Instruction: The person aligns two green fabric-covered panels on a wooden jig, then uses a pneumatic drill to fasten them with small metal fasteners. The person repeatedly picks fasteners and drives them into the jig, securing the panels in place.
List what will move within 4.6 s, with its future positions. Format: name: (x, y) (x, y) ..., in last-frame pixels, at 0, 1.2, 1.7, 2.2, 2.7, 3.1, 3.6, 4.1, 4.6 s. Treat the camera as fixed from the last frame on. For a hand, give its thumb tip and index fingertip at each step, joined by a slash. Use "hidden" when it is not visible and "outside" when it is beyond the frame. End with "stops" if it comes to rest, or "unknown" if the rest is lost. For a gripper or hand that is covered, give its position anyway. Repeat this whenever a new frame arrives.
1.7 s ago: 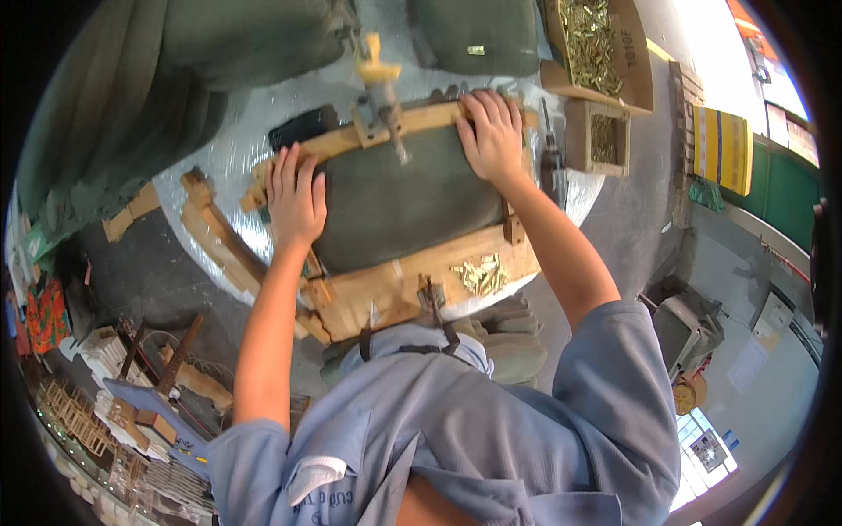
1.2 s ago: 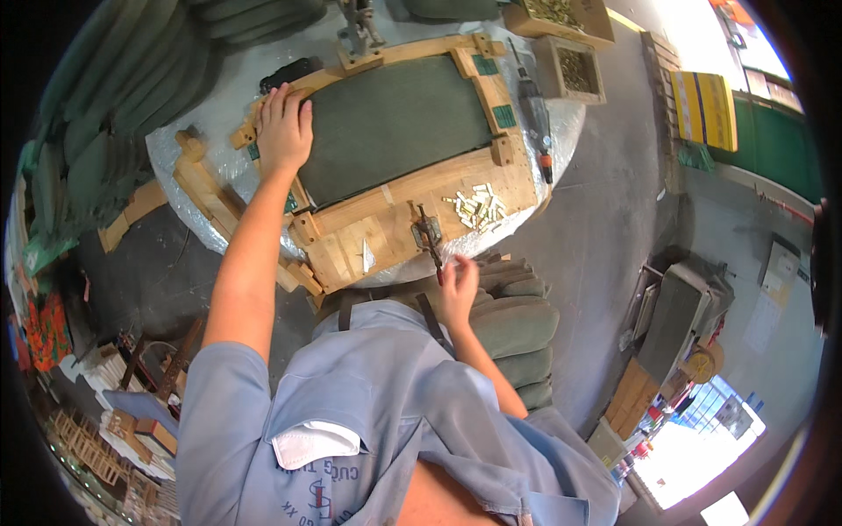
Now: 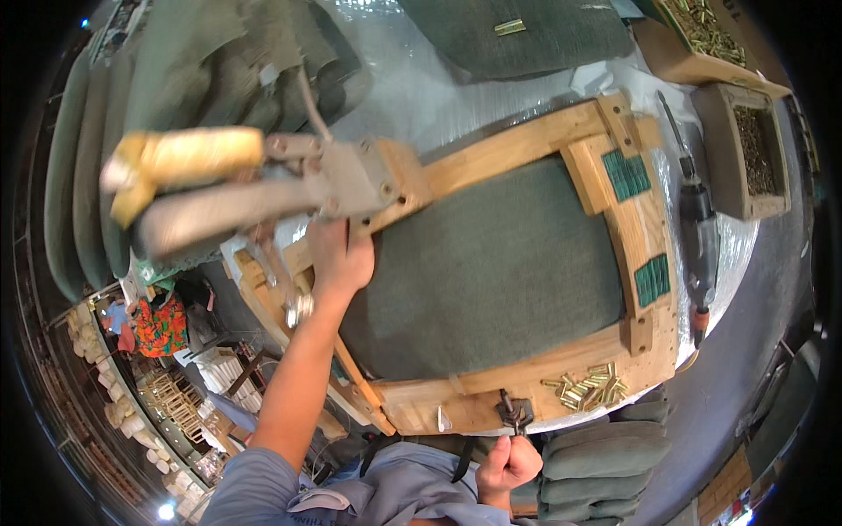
small red-handled toggle clamp: (514, 413) (517, 407) (514, 389) (515, 400) (516, 405) (516, 404) (517, 400) (508, 414) (508, 391)
left hand: (354, 218)/(356, 194) (353, 199)/(357, 190) (368, 178)/(371, 164) (367, 166)/(374, 155) (357, 164)/(368, 154) stops
right hand: (497, 435)/(500, 462) (508, 398)/(504, 429) (515, 385)/(510, 402) (512, 402)/(517, 418) (520, 440)/(543, 430) (528, 423)/(542, 407) (503, 397)/(538, 375) (525, 436)/(517, 437) (511, 377)/(512, 394)

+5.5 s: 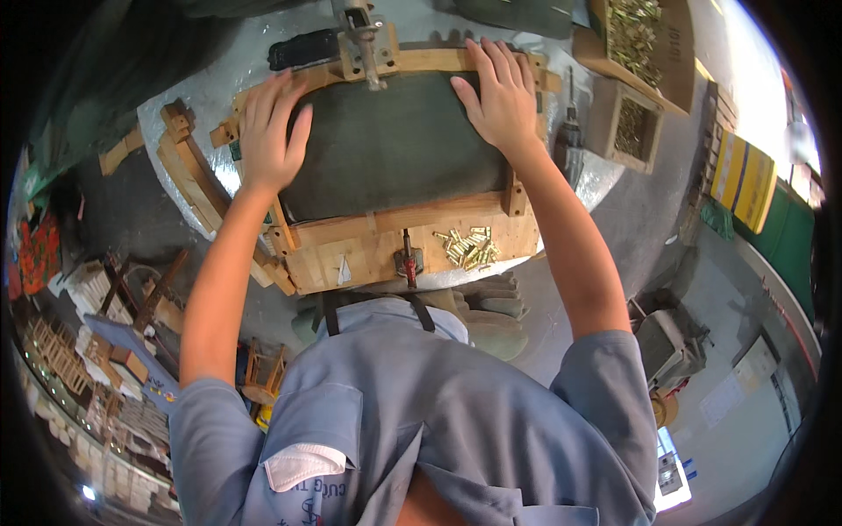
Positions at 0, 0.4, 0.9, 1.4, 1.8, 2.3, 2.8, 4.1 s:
left hand: (309, 109)/(308, 81) (318, 151)/(307, 117) (310, 80)/(301, 87) (317, 110)/(293, 80) (327, 156)/(294, 115) (310, 120)/(284, 88) (301, 122)/(280, 92) (289, 122)/(274, 101)
right hand: (465, 74)/(482, 44) (458, 90)/(466, 53) (453, 57)/(465, 58) (465, 72)/(480, 44) (463, 130)/(477, 92) (466, 66)/(476, 40) (467, 68)/(476, 42) (483, 105)/(493, 65)

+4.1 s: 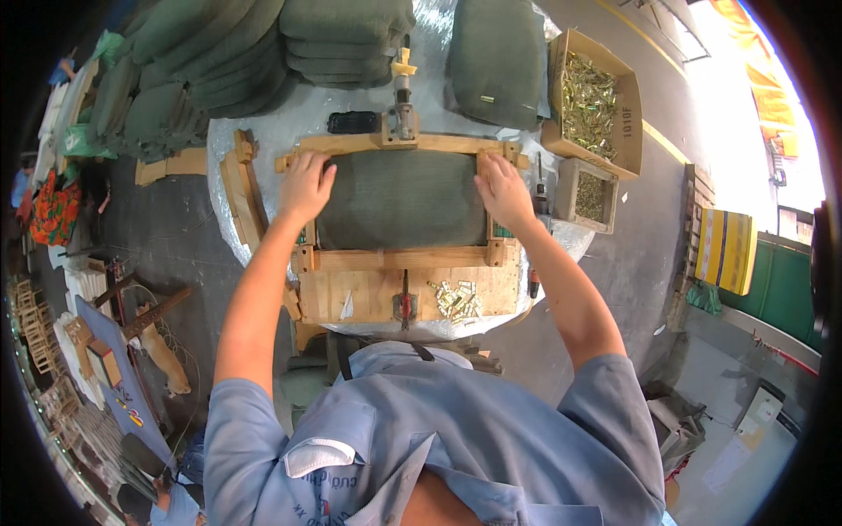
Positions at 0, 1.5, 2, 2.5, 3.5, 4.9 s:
left hand: (334, 170)/(327, 152) (364, 182)/(343, 142) (439, 324)/(447, 267) (367, 259)/(426, 247) (339, 317)/(345, 309) (455, 309)/(452, 299)
right hand: (475, 182)/(484, 152) (452, 183)/(474, 153) (430, 261)/(411, 232) (397, 301)/(394, 256) (479, 321)/(473, 314) (491, 299)/(498, 292)

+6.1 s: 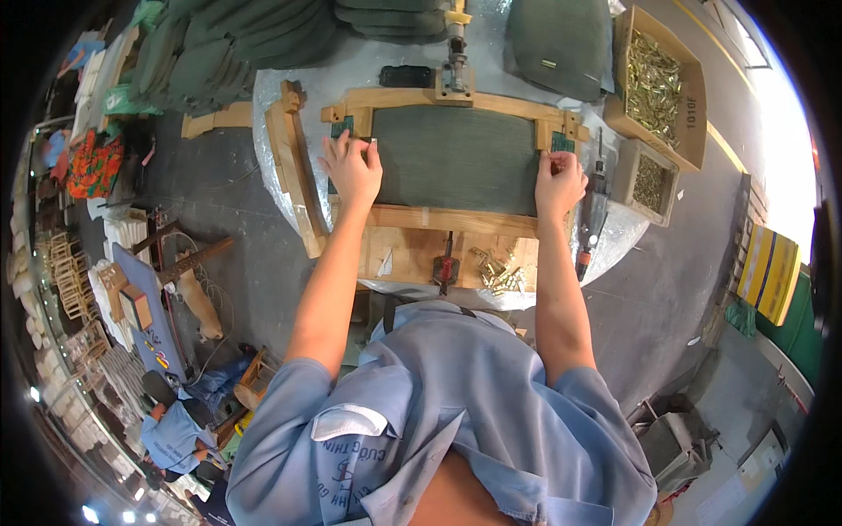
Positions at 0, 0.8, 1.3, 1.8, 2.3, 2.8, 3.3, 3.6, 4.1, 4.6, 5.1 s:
grey pneumatic drill with orange collar: (593, 208) (593, 208) (593, 208) (593, 208) (593, 208) (592, 203) (542, 294) (455, 313) (613, 300) (678, 233) (686, 281)
left hand: (373, 147)/(365, 151) (362, 142)/(339, 132) (364, 144)/(339, 131) (364, 143)/(341, 130) (358, 139)/(339, 128) (428, 190)/(423, 172) (469, 272)/(474, 256) (458, 286)/(463, 286) (605, 262)/(599, 272) (484, 246)/(477, 247) (585, 222)/(583, 225)
right hand: (544, 152)/(552, 158) (545, 157)/(552, 154) (545, 159)/(550, 151) (543, 155)/(554, 147) (551, 159)/(561, 152) (581, 223)/(600, 216) (516, 319)/(539, 301) (458, 342)/(480, 319) (596, 297)/(637, 265) (664, 211)/(686, 210) (678, 260)/(697, 250)

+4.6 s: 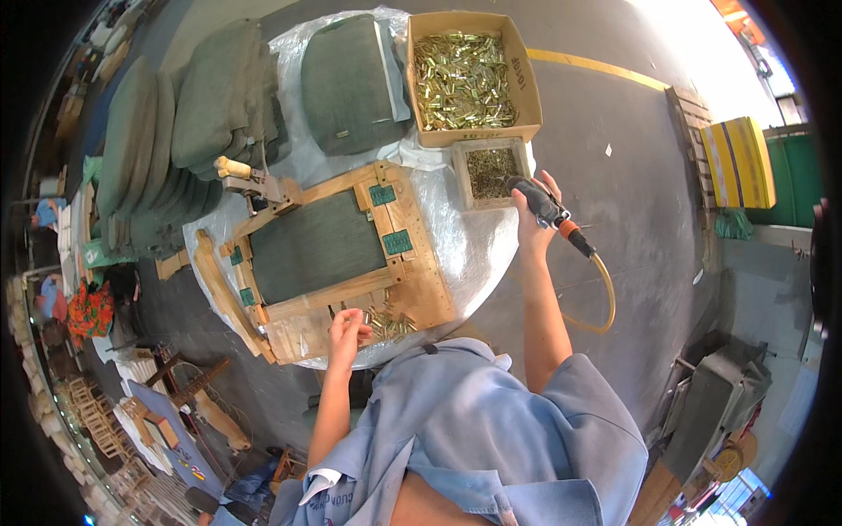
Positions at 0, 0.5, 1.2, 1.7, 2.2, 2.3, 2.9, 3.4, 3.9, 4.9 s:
grey pneumatic drill with orange collar: (543, 205) (559, 252) (528, 306) (472, 329) (412, 358) (405, 363) (402, 331) (401, 237) (379, 231) (355, 238)
small screw: hidden hidden (393, 255) (373, 282) (356, 295) (353, 299) (334, 323) (353, 214) (346, 217) (337, 219)
left hand: (361, 311)/(363, 312) (424, 254)/(434, 256) (353, 232)/(393, 230) (334, 260)/(383, 249) (344, 296)/(358, 295) (344, 300)/(352, 300) (337, 305)/(342, 309) (375, 237)/(381, 221) (379, 240)/(388, 218) (383, 237)/(390, 218)
right hand: (515, 194)/(543, 177) (532, 237)/(563, 211) (504, 309)/(530, 261) (448, 328)/(475, 278) (404, 353)/(437, 302) (397, 357)/(430, 307) (404, 328)/(434, 287) (395, 232)/(427, 198) (380, 229)/(401, 195) (363, 235)/(379, 202)

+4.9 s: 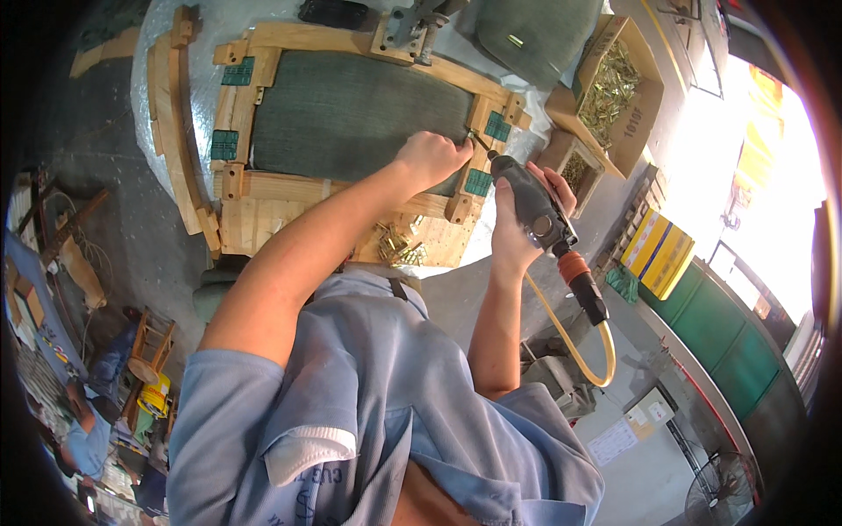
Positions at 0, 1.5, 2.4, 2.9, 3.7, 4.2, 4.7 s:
grey pneumatic drill with orange collar: (531, 205) (525, 328) (524, 326) (512, 301) (521, 276) (534, 278) (547, 243)
small screw: hidden (418, 206) (436, 247) (425, 232) (424, 208) (494, 203) (494, 175)
left hand: (448, 155)/(466, 141) (391, 158)/(435, 164) (396, 189)/(406, 195) (393, 165)/(394, 144) (413, 151)/(419, 128) (525, 310)/(544, 281) (544, 281)/(561, 246)
right hand: (502, 181)/(549, 172) (500, 316)/(549, 292) (502, 318)/(541, 294) (501, 301)/(528, 278) (511, 277)/(534, 253) (496, 258)/(543, 239) (518, 215)/(556, 209)

